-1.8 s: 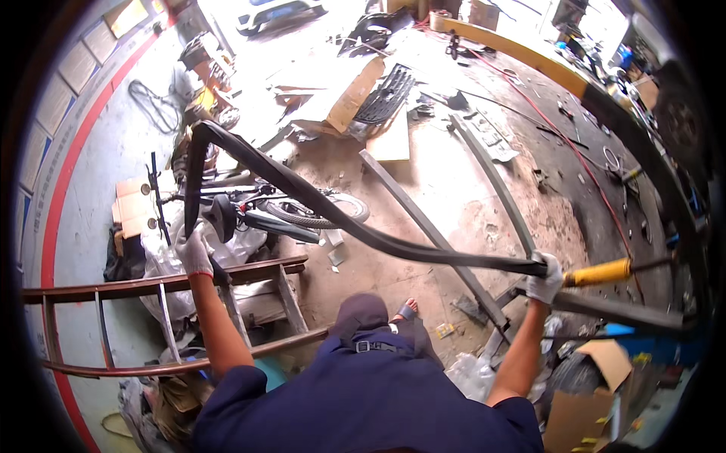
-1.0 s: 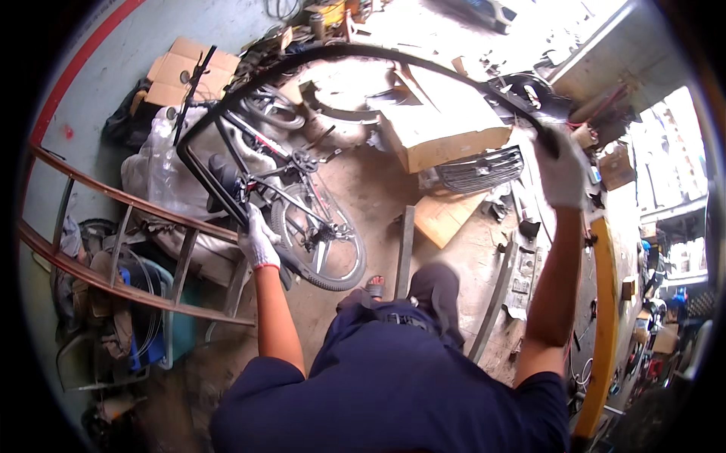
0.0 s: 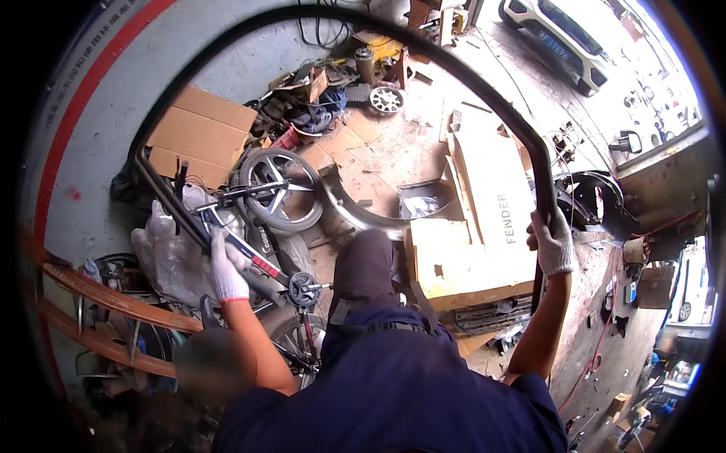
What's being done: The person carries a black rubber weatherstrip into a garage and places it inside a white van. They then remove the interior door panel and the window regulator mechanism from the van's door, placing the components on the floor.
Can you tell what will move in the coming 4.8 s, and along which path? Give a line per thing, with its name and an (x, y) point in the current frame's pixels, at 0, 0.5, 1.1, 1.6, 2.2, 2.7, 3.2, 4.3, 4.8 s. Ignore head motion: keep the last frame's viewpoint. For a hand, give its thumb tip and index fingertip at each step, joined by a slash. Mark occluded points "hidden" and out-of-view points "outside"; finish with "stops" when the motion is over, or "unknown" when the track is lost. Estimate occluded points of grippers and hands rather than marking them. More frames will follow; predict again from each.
black rubber weatherstrip: (329, 11) (364, 49) (487, 20) (559, 67) (566, 110) (554, 47) outside outside outside
left hand: (215, 232)/(229, 234) (310, 105)/(310, 110) (487, 63)/(484, 63) (470, 4)/(469, 3) (457, 29)/(454, 28) (484, 20)/(481, 21) (537, 2)/(539, 7) outside outside
right hand: (532, 214)/(537, 215) (500, 130)/(502, 135) (509, 52)/(516, 56) (559, 85)/(565, 87) (576, 115)/(581, 119) (558, 50)/(564, 52) (534, 1)/(536, 1) outside outside

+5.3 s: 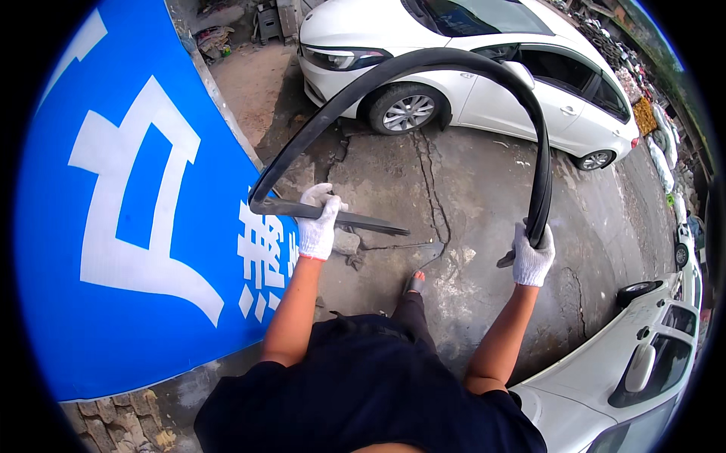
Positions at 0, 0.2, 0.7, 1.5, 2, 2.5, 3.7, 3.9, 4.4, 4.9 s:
black rubber weatherstrip: (425, 59) (399, 77) (365, 101) (295, 51) (222, 63) (169, 92) (75, 172) (59, 180) (44, 232) (52, 224)
left hand: (334, 200)/(328, 188) (300, 147)/(290, 143) (277, 130)/(263, 137) (232, 55)/(228, 53) (187, 85)/(180, 88) (137, 106)/(133, 109) (76, 166)/(74, 172) (74, 169)/(72, 176) (67, 191)/(65, 196) (63, 215)/(62, 219)
right hand: (519, 225)/(524, 224) (554, 164)/(563, 156) (490, 85)/(496, 78) (382, 12)/(383, 7) (279, 7)/(281, 4) (204, 36)/(205, 35) (85, 149)/(87, 150) (74, 159)/(76, 161) (59, 198)/(61, 199) (62, 215)/(64, 216)

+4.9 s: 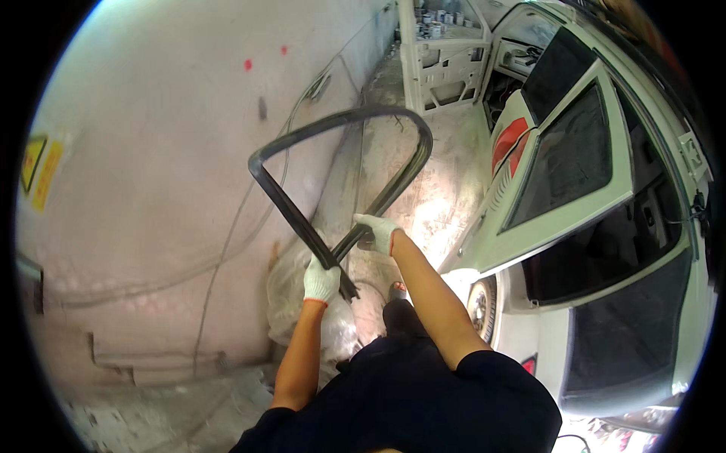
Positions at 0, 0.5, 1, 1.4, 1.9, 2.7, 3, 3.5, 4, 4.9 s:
black rubber weatherstrip: (357, 114) (432, 124) (406, 113) (429, 107) (470, 84) (578, 115) (543, 115) (543, 115) (543, 115) (531, 119)
left hand: (333, 263)/(329, 246) (330, 173)/(336, 165) (332, 138)/(338, 136) (361, 113)/(365, 111) (424, 78)/(426, 78) (544, 83)/(546, 83) (465, 108)/(462, 113) (485, 124)/(482, 127) (437, 123)/(433, 122) (488, 151)/(491, 154)
right hand: (361, 214)/(359, 220) (384, 161)/(377, 170) (421, 199)/(428, 207) (422, 264)/(419, 270) (449, 169)/(448, 174) (431, 169)/(425, 172) (401, 178)/(395, 177) (401, 162)/(397, 164) (377, 167)/(374, 172) (474, 143)/(475, 159)

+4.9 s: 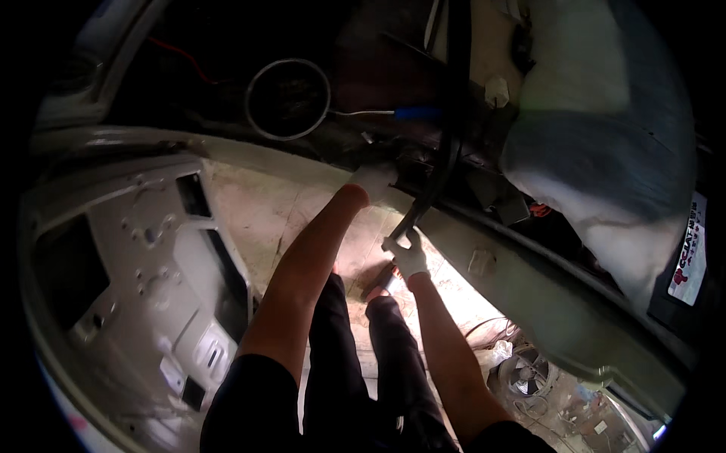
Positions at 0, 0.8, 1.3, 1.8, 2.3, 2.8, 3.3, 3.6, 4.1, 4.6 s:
black rubber weatherstrip: (457, 79) (450, 107) (465, 93) (477, 111) (465, 126) (457, 125) (470, 117) (505, 108) (558, 85) (412, 56)
blue-handled trim removal tool: (397, 112) (397, 112) (397, 112) (397, 112) (397, 112) (397, 112) (358, 157) (340, 179) (474, 106) (502, 92)
green and yellow screwdriver: hidden (438, 172) (412, 177) (379, 184) (381, 156) (387, 172) (381, 167) (357, 177) (477, 84) (518, 69)
left hand: (383, 183)/(391, 180) (414, 162)/(417, 156) (418, 162)/(419, 156) (351, 190)/(348, 185) (353, 158)/(361, 143) (358, 175)/(365, 159) (356, 163)/(354, 159) (312, 201)/(308, 190) (458, 121)/(451, 124) (246, 210)/(298, 176)
right hand: (385, 242)/(405, 232) (360, 243)/(369, 232) (383, 296)/(383, 293) (412, 303)/(409, 302) (422, 304)/(420, 302) (419, 303)/(419, 300) (428, 303)/(426, 300) (439, 303)/(434, 300) (465, 310)/(459, 304) (398, 278)/(404, 268)

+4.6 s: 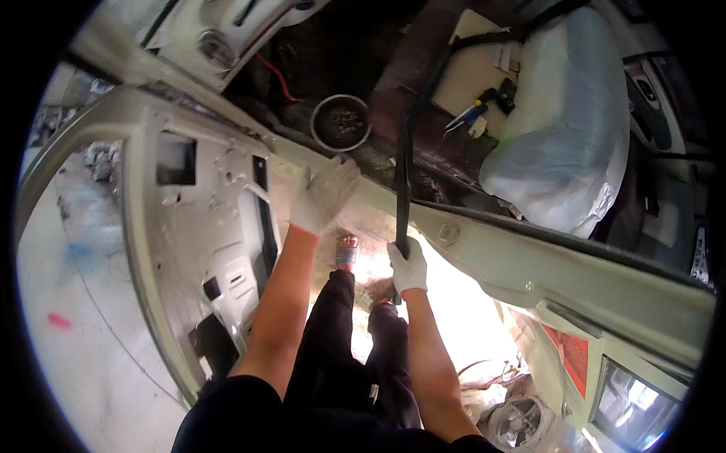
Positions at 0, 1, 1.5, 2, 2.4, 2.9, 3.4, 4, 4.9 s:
black rubber weatherstrip: (417, 100) (389, 209) (389, 209) (389, 209) (389, 209) hidden hidden hidden hidden
white van rear side door with tinted window: (601, 391) (601, 391) (601, 391) (601, 391) (608, 370) (618, 437) outside outside (584, 377)
left hand: (306, 166)/(339, 157) (400, 406)/(419, 420) (495, 434)/(494, 441) (545, 405)/(542, 409) (554, 382)/(544, 380) (572, 427)/(573, 414) outside outside (532, 422)/(527, 424)
right hand: (391, 246)/(399, 244) (453, 437)/(465, 425) outside outside outside/(560, 449) (593, 440)/(600, 432) outside (554, 399)/(555, 387) (555, 302)/(555, 283)

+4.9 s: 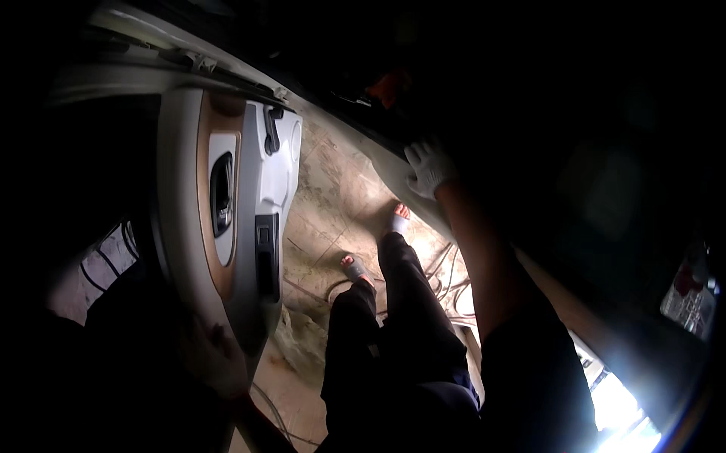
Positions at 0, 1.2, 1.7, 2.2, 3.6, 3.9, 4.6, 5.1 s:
white van rear side door with tinted window: (193, 226) (183, 238) (183, 249) (183, 246) (181, 253) (180, 256) (180, 267) (194, 262)
left hand: (218, 328)/(190, 313) (202, 258)/(177, 235) (202, 256)/(177, 233) (202, 259)/(177, 240) (201, 255)/(177, 236) (202, 257)/(176, 238) (201, 267)/(176, 252) (272, 173)/(258, 156)

